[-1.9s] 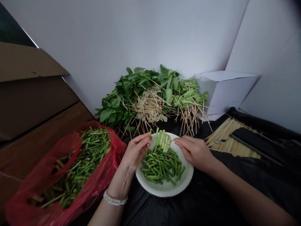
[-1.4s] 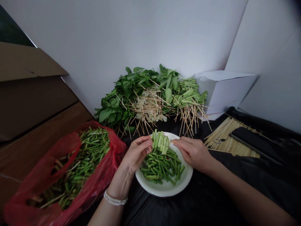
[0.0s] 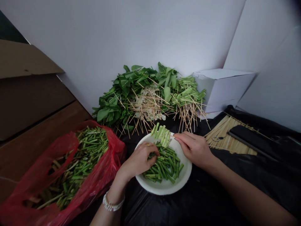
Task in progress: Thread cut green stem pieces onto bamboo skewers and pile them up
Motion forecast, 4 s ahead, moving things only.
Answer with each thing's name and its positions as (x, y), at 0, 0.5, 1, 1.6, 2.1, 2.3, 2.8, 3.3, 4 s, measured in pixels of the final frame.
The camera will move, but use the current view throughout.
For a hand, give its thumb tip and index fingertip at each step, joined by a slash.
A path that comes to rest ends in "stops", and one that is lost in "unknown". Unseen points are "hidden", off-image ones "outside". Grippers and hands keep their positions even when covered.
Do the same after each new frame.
bamboo skewer with green stem pieces: (164, 135) (164, 135) (165, 134) (169, 126) (165, 133) (163, 137) (163, 138) (163, 138) (161, 140)
green stem piece: (153, 129) (154, 130) (154, 128) (158, 121) (155, 128) (152, 132) (152, 134) stops
green stem piece: hidden hidden hidden (162, 160) (146, 133) (146, 133) (146, 134) stops
left hand: (156, 157)/(161, 158) (159, 158)/(164, 158) (159, 175)/(157, 171) (156, 161)/(158, 160) (147, 137)/(148, 133) (146, 136)/(148, 131) (146, 136)/(147, 131) (146, 136)/(146, 132) (154, 141)/(153, 135)
right hand: (179, 140)/(173, 138) (178, 140)/(173, 138) (179, 139)/(173, 137) (183, 135)/(177, 133) (179, 138)/(173, 136) (178, 141)/(172, 139) (177, 142)/(171, 140) (177, 142)/(171, 140) (176, 144)/(169, 143)

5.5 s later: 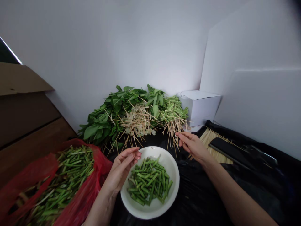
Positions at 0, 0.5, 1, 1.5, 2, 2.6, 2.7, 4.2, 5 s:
bamboo skewer: hidden hidden hidden hidden (185, 149) (172, 154) (171, 157) (171, 160) (172, 161)
left hand: (134, 154)/(138, 149) (136, 155)/(138, 150) (138, 156)/(140, 151) (138, 156)/(140, 151) (142, 157)/(144, 154) (139, 170)/(147, 171) (138, 173)/(146, 171) (146, 161)/(147, 156) (145, 160)/(147, 155)
right hand: (179, 134)/(175, 135) (182, 137)/(180, 137) (201, 126)/(198, 122) (195, 146)/(192, 149) (183, 149)/(182, 154) (167, 154)/(163, 156) (165, 157)/(159, 157) (163, 163)/(156, 157) (162, 164)/(156, 158)

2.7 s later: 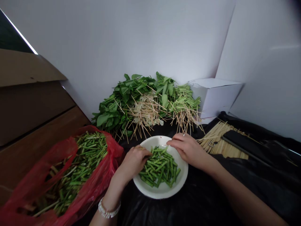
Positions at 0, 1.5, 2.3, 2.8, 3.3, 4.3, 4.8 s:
bamboo skewer: (180, 145) (180, 148) (181, 149) (181, 150) (182, 151) (181, 152) (180, 146)
green stem piece: hidden (154, 145) (153, 145) (154, 145) (155, 147) (160, 150) (165, 142)
left hand: (146, 158)/(154, 157) (155, 147)/(156, 143) (154, 147)/(155, 142) (155, 147)/(156, 143) (156, 149)/(156, 146) (161, 153)/(161, 149) (157, 159)/(160, 145)
right hand: (174, 145)/(167, 145) (171, 150)/(165, 144) (171, 151)/(165, 145) (171, 150)/(165, 145) (171, 152)/(165, 148) (170, 152)/(164, 149) (173, 147)/(167, 142)

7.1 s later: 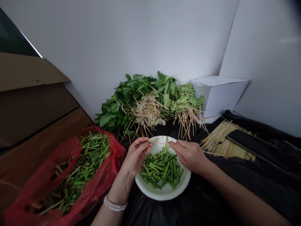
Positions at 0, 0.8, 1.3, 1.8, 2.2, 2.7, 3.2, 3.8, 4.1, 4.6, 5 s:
green stem piece: (153, 140) (152, 139) (155, 142) (163, 141) (163, 141) (163, 141) (162, 141) (161, 143) stops
left hand: (151, 143)/(148, 139) (152, 144)/(150, 140) (155, 147)/(152, 144) (161, 157)/(161, 156) (163, 162)/(167, 155) (157, 155)/(163, 152) (152, 144)/(151, 140) (151, 144)/(149, 139) (152, 146)/(150, 141) (154, 146)/(151, 142) (152, 146)/(151, 143)

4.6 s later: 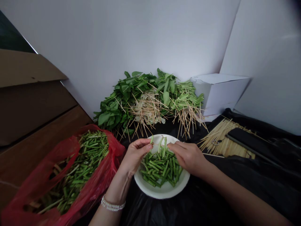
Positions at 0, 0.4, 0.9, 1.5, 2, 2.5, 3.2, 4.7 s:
green stem piece: (165, 146) (165, 145) (164, 148) (164, 138) (163, 139) (164, 138) (162, 142) (161, 143)
green stem piece: (160, 144) (160, 144) (161, 147) (162, 138) (161, 138) (162, 138) (160, 141) (157, 142)
green stem piece: (152, 142) (151, 141) (159, 147) (160, 137) (159, 137) (159, 137) (157, 141) (156, 142)
left hand: (153, 145)/(151, 140) (152, 144)/(150, 142) (159, 149)/(158, 147) (160, 167)/(163, 163) (158, 157)/(157, 157) (152, 142)/(152, 143) (147, 140)/(148, 139) (141, 162)/(149, 162)
right hand: (175, 149)/(168, 148) (175, 149)/(168, 148) (172, 152)/(166, 152) (177, 144)/(170, 141) (177, 145)/(170, 141) (176, 145)/(170, 141) (176, 147)/(168, 143) (176, 148)/(167, 145)

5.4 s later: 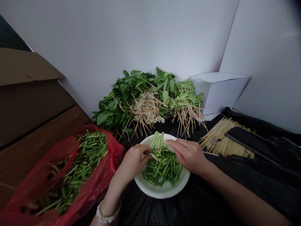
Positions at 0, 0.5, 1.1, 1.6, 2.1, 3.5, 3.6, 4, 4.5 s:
pale stem piece: (153, 156) (149, 141) (145, 136) (145, 137) (148, 138) (153, 135) (154, 135) (152, 139) (151, 140)
left hand: (151, 156)/(153, 156) (151, 143)/(152, 141) (147, 141)/(144, 138) (145, 140)/(143, 138) (148, 143)/(146, 141) (154, 151)/(155, 147) (153, 148)/(153, 144) (146, 142)/(145, 136) (146, 141)/(145, 136)

